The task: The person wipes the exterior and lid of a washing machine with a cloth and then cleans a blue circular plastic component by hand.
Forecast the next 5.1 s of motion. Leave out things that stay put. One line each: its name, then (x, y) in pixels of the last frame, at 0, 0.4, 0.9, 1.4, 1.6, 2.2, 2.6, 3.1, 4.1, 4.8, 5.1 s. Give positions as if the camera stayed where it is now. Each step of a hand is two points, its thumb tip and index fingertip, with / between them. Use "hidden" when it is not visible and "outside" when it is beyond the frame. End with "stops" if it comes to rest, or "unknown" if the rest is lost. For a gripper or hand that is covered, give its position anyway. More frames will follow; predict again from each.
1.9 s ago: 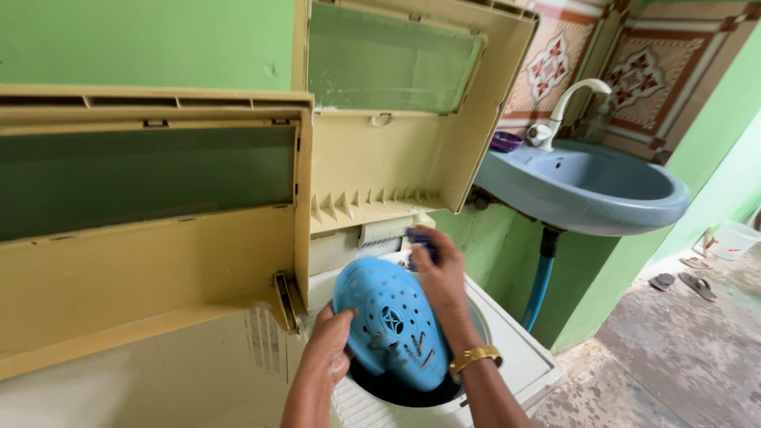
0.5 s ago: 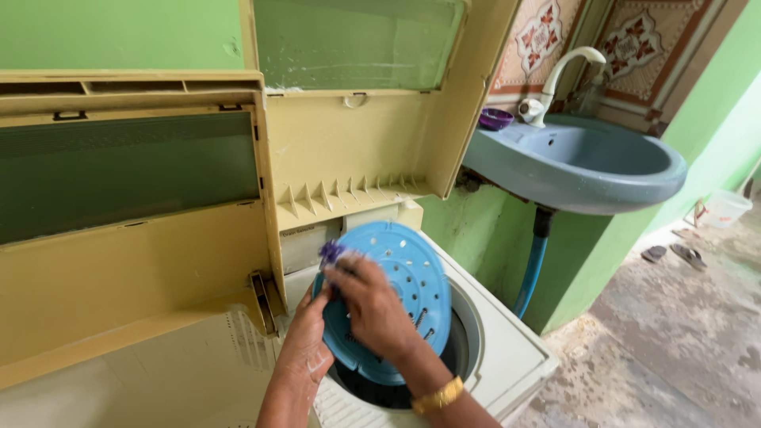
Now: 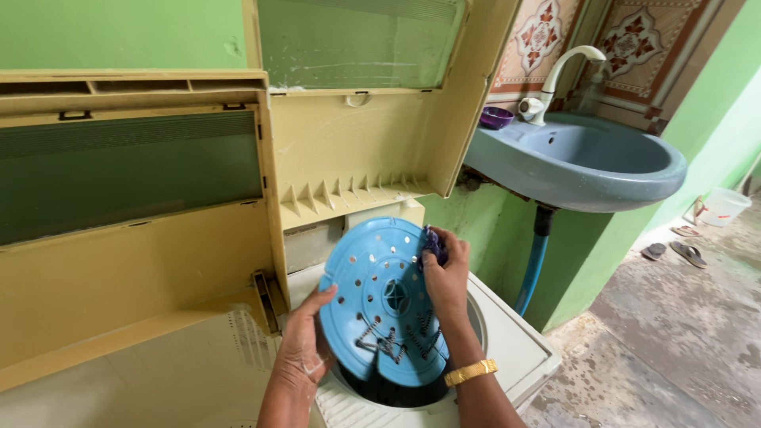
blue perforated plastic disc: (388, 300) (399, 328) (390, 298) (370, 286) (366, 287) (367, 289) (387, 307) (389, 312) (394, 305) (395, 303) (390, 295)
small purple cloth: (432, 245) (349, 258) (361, 237) (343, 251) (362, 246) (381, 248) (388, 241) (430, 239) (353, 258) (375, 241) (367, 245)
left hand: (331, 285)/(347, 280) (355, 308)/(364, 291) (338, 284)/(343, 268) (315, 277)/(319, 265) (317, 278)/(320, 265) (318, 277)/(321, 264) (338, 280)/(344, 269) (358, 286)/(365, 271) (356, 293)/(360, 275) (359, 295)/(364, 278) (353, 288)/(358, 272)
right hand: (425, 253)/(429, 229) (362, 291)/(342, 269) (382, 275)/(366, 238) (374, 294)/(350, 257) (374, 294)/(358, 255) (382, 302)/(368, 254) (385, 293)/(372, 246) (426, 263)/(428, 231) (382, 285)/(365, 242) (396, 280)/(384, 237) (390, 281)/(376, 240)

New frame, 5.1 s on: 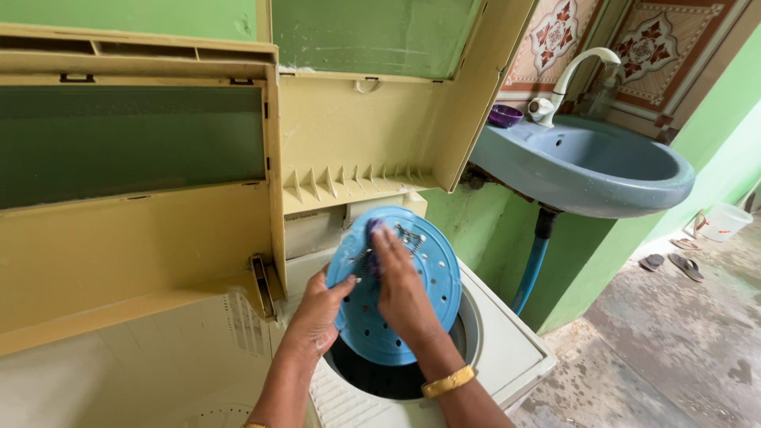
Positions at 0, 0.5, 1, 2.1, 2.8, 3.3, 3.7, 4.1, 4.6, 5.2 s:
blue perforated plastic disc: (394, 285) (396, 282) (390, 290) (405, 310) (383, 287) (372, 277) (381, 286) (384, 295) (377, 299) (392, 309)
small purple cloth: (375, 234) (404, 236) (449, 241) (399, 246) (418, 235) (377, 249) (375, 252) (363, 266) (389, 264) (386, 237)
left hand: (357, 276)/(363, 261) (354, 270)/(360, 259) (352, 271)/(362, 262) (363, 295)/(371, 274) (351, 282)/(356, 263) (341, 278)/(347, 257) (345, 280)/(350, 263) (335, 260)/(354, 261) (333, 258)/(358, 263) (355, 265)/(373, 266)
right hand: (395, 272)/(384, 230) (417, 261)/(408, 229) (449, 252)/(457, 230) (413, 271)/(405, 240) (417, 268)/(406, 234) (398, 280)/(385, 251) (387, 282)/(369, 255) (359, 291)/(355, 278) (388, 268)/(386, 256) (400, 257)/(391, 237)

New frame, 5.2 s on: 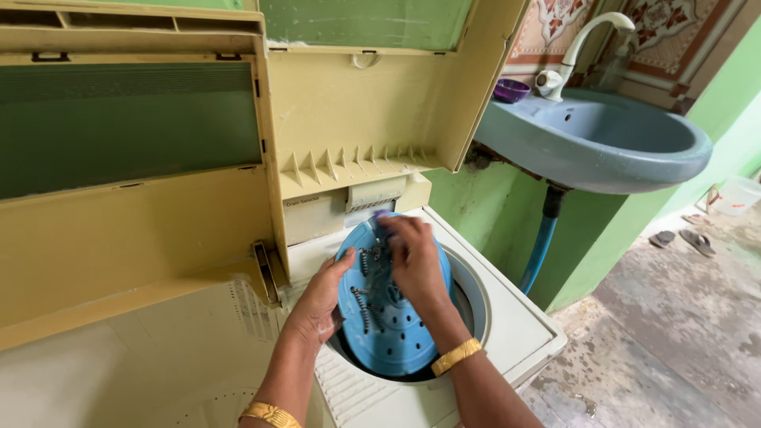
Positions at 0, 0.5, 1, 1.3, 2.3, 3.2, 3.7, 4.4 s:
small purple cloth: (384, 220) (431, 230) (368, 237) (359, 250) (372, 231) (404, 227) (408, 223) (443, 237)
left hand: (352, 250)/(372, 250) (344, 245)/(373, 250) (373, 284)/(383, 262) (371, 282)/(378, 256) (367, 282)/(375, 248) (368, 280)/(374, 248) (367, 277)/(374, 252) (358, 271)/(362, 254)
right hand: (399, 241)/(389, 220) (429, 242)/(434, 226) (385, 250)/(372, 231) (380, 250)/(372, 233) (387, 246)/(384, 237) (396, 236)/(400, 230) (400, 239)/(402, 227) (446, 240)/(453, 232)

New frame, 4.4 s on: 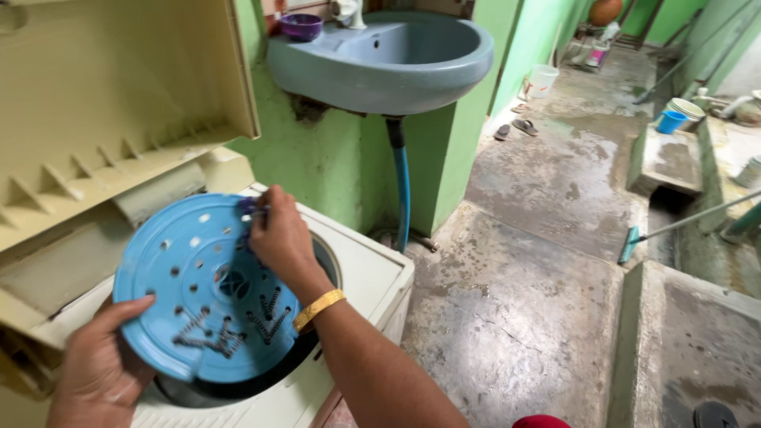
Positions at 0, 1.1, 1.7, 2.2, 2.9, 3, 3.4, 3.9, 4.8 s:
blue perforated plastic disc: (220, 287) (209, 283) (200, 274) (204, 272) (186, 265) (195, 264) (227, 286) (221, 278) (213, 288)
small purple cloth: (251, 214) (197, 221) (124, 261) (134, 235) (118, 271) (153, 224) (185, 196) (164, 197) (246, 205)
left hand: (148, 297)/(158, 271) (157, 303)/(155, 278) (127, 289)/(145, 271) (119, 285)/(142, 266) (95, 285)/(124, 263) (103, 283)/(131, 262) (159, 288)/(170, 268) (159, 290)/(166, 267) (156, 288)/(172, 271)
right hand: (255, 216)/(261, 203) (193, 258)/(187, 229) (186, 306)/(140, 254) (180, 288)/(144, 247) (179, 298)/(129, 268) (189, 277)/(144, 242) (203, 263)/(167, 212) (205, 268)/(166, 215) (253, 223)/(257, 193)

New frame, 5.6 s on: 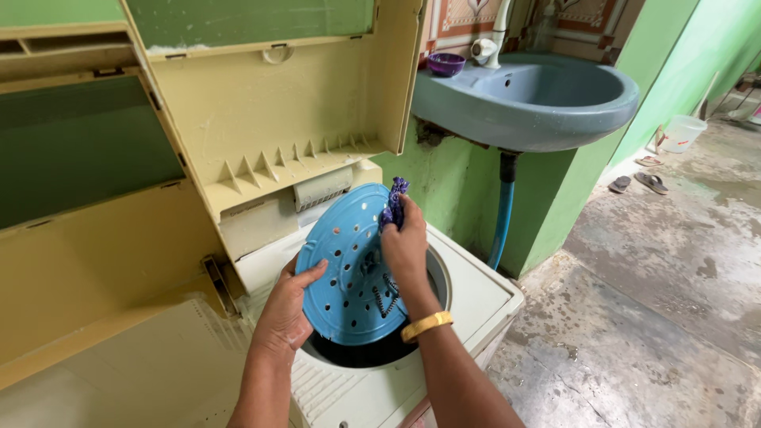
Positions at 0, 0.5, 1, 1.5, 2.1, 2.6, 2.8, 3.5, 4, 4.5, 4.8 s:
blue perforated plastic disc: (354, 265) (349, 263) (342, 289) (358, 279) (350, 260) (348, 269) (353, 269) (345, 275) (345, 288) (358, 290) (353, 283)
small purple cloth: (395, 202) (405, 213) (328, 232) (307, 211) (329, 208) (351, 202) (357, 201) (384, 211) (368, 217) (403, 200) (299, 242)
left hand: (323, 260)/(330, 244) (303, 265)/(308, 250) (327, 276)/(335, 252) (314, 271)/(316, 239) (303, 263)/(298, 232) (309, 266)/(304, 236) (310, 268)/(307, 238) (303, 272)/(307, 244) (315, 267)/(319, 247) (327, 257)/(330, 242) (308, 260)/(314, 234)
right hand: (393, 225)/(401, 197) (406, 217)/(406, 208) (342, 245)/(326, 218) (336, 255)/(310, 211) (340, 258)/(315, 215) (359, 246)/(349, 201) (369, 239)/(361, 199) (393, 219)/(395, 203) (379, 224)/(376, 206) (401, 210)/(396, 194) (321, 267)/(303, 238)

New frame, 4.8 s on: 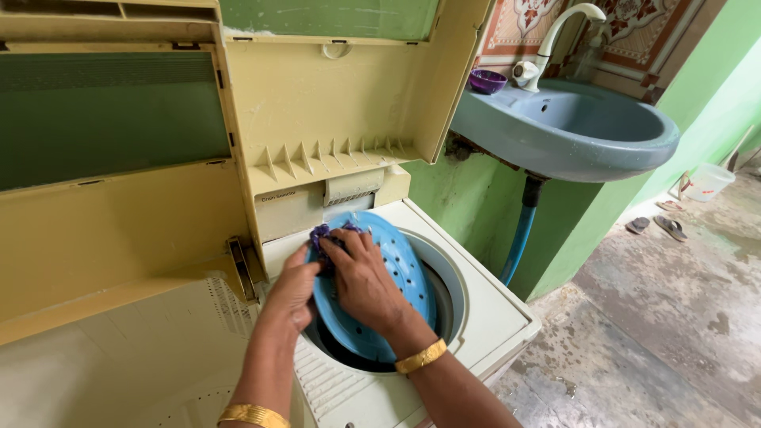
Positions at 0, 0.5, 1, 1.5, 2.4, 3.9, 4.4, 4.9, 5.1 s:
blue perforated plastic disc: (371, 287) (359, 273) (369, 283) (367, 286) (364, 266) (371, 269) (384, 274) (387, 269) (388, 268)
small purple cloth: (327, 239) (375, 243) (408, 225) (418, 223) (442, 223) (327, 231) (339, 220) (322, 232) (329, 221)
left hand: (331, 259)/(338, 233) (313, 253)/(313, 234) (330, 253)/(336, 233) (346, 273)/(344, 250) (310, 237)/(316, 224) (326, 265)/(327, 241) (333, 276)/(340, 242) (338, 271)/(345, 241) (339, 272)/(347, 241)
right hand: (345, 266)/(332, 236) (375, 253)/(376, 239) (407, 231)/(415, 216) (419, 225)/(425, 214) (450, 224)/(446, 225) (350, 257)/(335, 231) (346, 242)/(340, 227) (337, 240)/(333, 227) (338, 230)/(331, 214)

